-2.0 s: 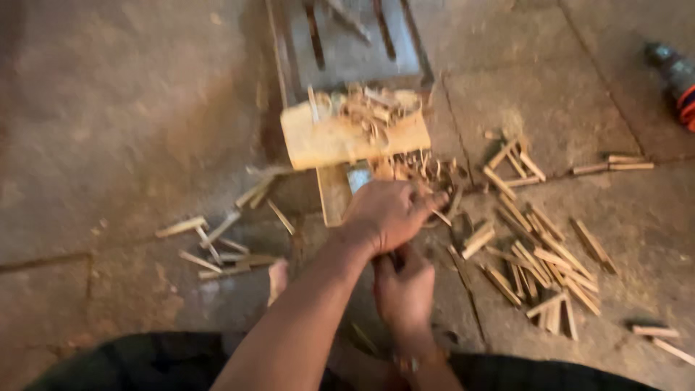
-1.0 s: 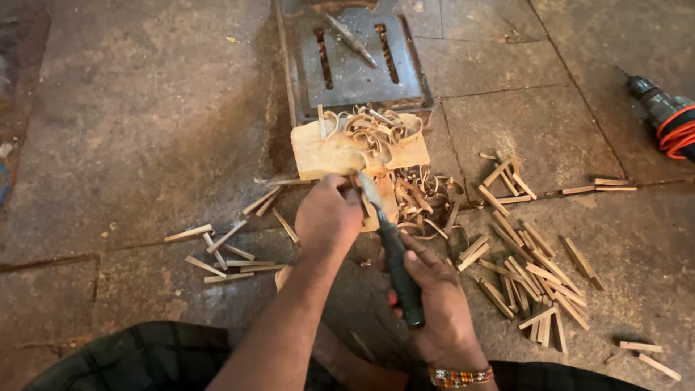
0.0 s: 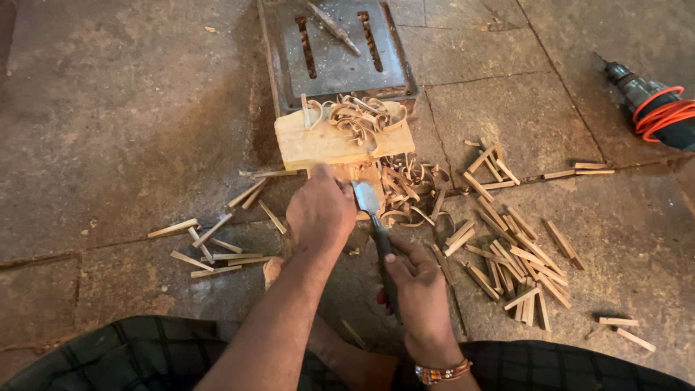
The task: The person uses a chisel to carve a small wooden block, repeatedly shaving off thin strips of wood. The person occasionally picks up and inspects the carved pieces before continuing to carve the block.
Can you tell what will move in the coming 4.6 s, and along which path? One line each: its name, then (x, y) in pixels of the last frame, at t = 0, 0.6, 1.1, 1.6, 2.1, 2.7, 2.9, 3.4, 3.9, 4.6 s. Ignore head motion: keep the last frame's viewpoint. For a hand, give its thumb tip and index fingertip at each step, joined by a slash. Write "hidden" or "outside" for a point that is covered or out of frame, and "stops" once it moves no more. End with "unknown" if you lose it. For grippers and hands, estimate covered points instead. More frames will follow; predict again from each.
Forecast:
chisel with dark green handle: (380, 239) (379, 239) (384, 243) (374, 256) (369, 253) (356, 219) (364, 217) (384, 238) (388, 249) (373, 259)
small shaved wooden stick: (343, 187) (339, 183) (335, 179) (333, 174) (332, 180) (331, 180) (332, 177) (340, 181) stops
left hand: (348, 188)/(329, 186) (344, 188)/(319, 173) (336, 188)/(335, 186) (342, 182)/(337, 182) (352, 223)/(320, 225) (341, 183)/(319, 188) (337, 187)/(327, 187) (348, 194)/(335, 196) (342, 189)/(333, 191) (344, 187)/(335, 192)
right hand: (389, 257)/(386, 242) (385, 259)/(384, 242) (389, 266)/(392, 249) (381, 291)/(381, 264) (376, 289)/(377, 267) (359, 231)/(359, 212) (378, 238)/(369, 219) (389, 262)/(390, 246) (396, 277)/(398, 251) (383, 290)/(383, 267)

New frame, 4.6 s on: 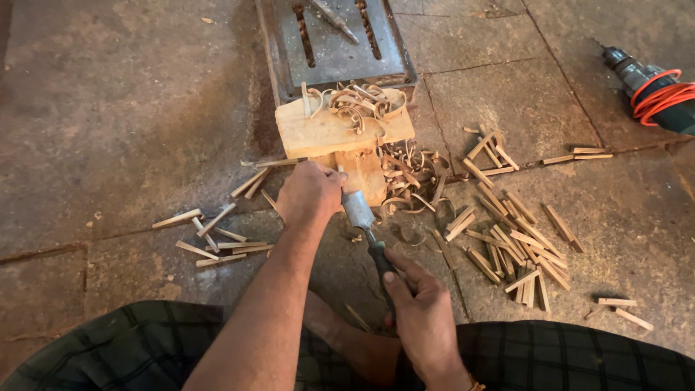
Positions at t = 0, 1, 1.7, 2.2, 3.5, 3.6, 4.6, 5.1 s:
chisel with dark green handle: (375, 245) (375, 245) (374, 244) (373, 244) (367, 245) (375, 264) (365, 207) (385, 219)
left hand: (345, 176)/(336, 181) (345, 177)/(339, 183) (347, 181)/(339, 181) (347, 181)/(338, 181) (350, 196)/(327, 200) (381, 198)/(379, 210) (348, 165)/(344, 170) (351, 181)/(340, 181)
right hand: (386, 276)/(385, 254) (385, 278)/(385, 255) (384, 277)/(385, 256) (385, 278)/(384, 256) (374, 281)/(379, 259) (375, 274)/(378, 256) (384, 226)/(372, 209) (391, 241)/(390, 229)

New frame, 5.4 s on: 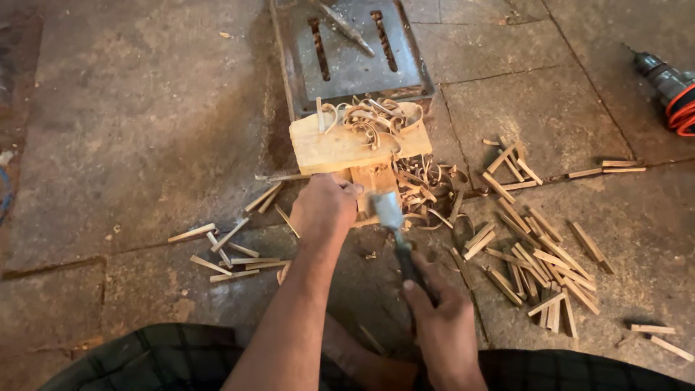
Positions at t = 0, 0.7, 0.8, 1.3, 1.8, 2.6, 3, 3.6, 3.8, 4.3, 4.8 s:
chisel with dark green handle: (402, 248) (391, 263) (390, 264) (387, 255) (388, 225) (393, 257) (393, 260) (375, 229) (368, 221) (410, 245) (392, 259)
small shaved wooden stick: (356, 189) (356, 191) (356, 188) (357, 191) (353, 187) (354, 186) (352, 185) (352, 180) (348, 176) (359, 199) (356, 194)
left hand: (359, 188)/(349, 192) (360, 185)/(351, 189) (366, 197)/(348, 201) (371, 211)/(344, 208) (355, 181)/(340, 192) (363, 188)/(351, 194) (361, 190)/(349, 197) (352, 197)/(342, 201) (350, 188)/(335, 194) (359, 190)/(344, 194) (358, 186)/(345, 192)
right hand: (404, 281)/(412, 253) (399, 302)/(405, 278) (395, 299)/(399, 270) (394, 293)/(401, 270) (404, 254)/(397, 234) (405, 287)/(405, 261) (408, 293)/(411, 275) (384, 256)/(387, 237) (375, 239)/(376, 224) (428, 275)/(421, 253) (406, 288)/(408, 269)

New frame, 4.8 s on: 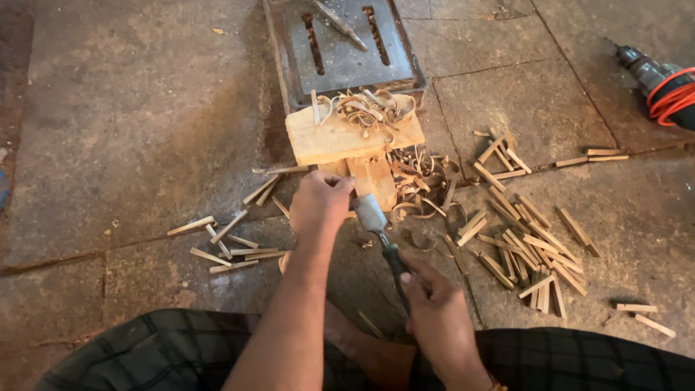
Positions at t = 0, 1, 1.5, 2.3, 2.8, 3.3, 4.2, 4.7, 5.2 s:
chisel with dark green handle: (388, 248) (361, 213) (380, 209) (371, 215) (401, 221) (383, 233) (375, 238) (380, 246) (380, 246)
small shaved wooden stick: (352, 185) (340, 170) (350, 171) (345, 173) (346, 182) (353, 176) (329, 188) (380, 219) (414, 222)
left hand: (353, 179)/(341, 185) (345, 186)/(329, 193) (361, 203)/(339, 186) (348, 202)/(333, 191) (349, 205)/(332, 188) (354, 191)/(338, 195) (339, 205)/(327, 204) (370, 228)/(367, 221) (386, 225)/(387, 216)
right hand: (402, 275)/(403, 258) (368, 231)/(370, 215) (397, 227)/(386, 216) (380, 239)/(384, 219) (412, 245)/(406, 233) (383, 262)/(389, 244) (378, 265)/(383, 251) (396, 236)/(408, 214) (452, 226)/(430, 220)

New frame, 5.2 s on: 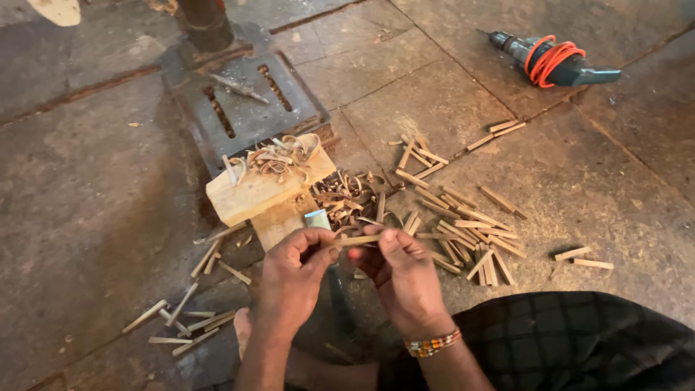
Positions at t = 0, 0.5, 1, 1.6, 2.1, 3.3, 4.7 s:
small shaved wooden stick: (356, 240) (349, 237) (284, 251) (234, 299) stops
small square wooden stick: (406, 155) (406, 155) (406, 155) (406, 155) (409, 153) (332, 203) (309, 239)
left hand: (335, 250)/(334, 241) (318, 230)/(325, 234) (287, 226)/(294, 234) (256, 229)/(237, 221) (277, 267)/(259, 254) (315, 217)/(312, 194) (295, 207)/(296, 222)
right hand: (388, 233)/(369, 233) (386, 235)/(378, 247) (388, 237)/(381, 255) (367, 188)/(361, 198) (389, 177)/(395, 169) (342, 201)/(326, 201) (321, 233)/(310, 239)

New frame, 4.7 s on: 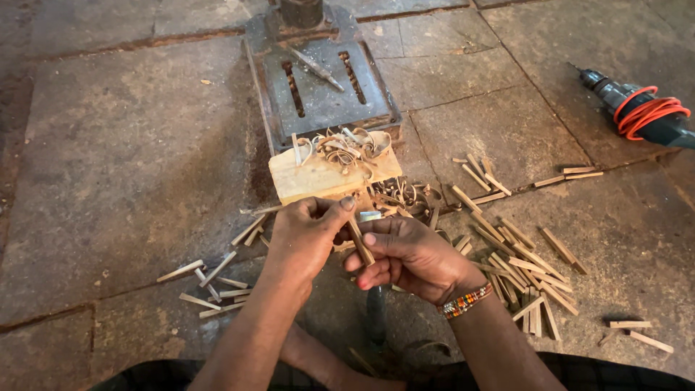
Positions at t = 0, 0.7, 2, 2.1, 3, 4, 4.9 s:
chisel with dark green handle: (375, 291) (375, 291) (379, 264) (382, 262) (364, 271) (386, 237) (379, 277)
small square wooden stick: (359, 239) (379, 223) (333, 217) (333, 215) (337, 212) (331, 207) (333, 208)
left hand: (349, 203)/(343, 218) (361, 211)/(368, 197) (339, 221)/(331, 223) (338, 214)/(330, 218) (429, 251)/(412, 258) (336, 205)/(325, 206) (338, 211)/(330, 215)
right hand: (369, 235)/(354, 238) (387, 218)/(369, 222) (372, 312)/(384, 275) (381, 315)/(387, 276) (376, 324)/(382, 302) (392, 268)/(393, 242) (388, 311)/(392, 284)

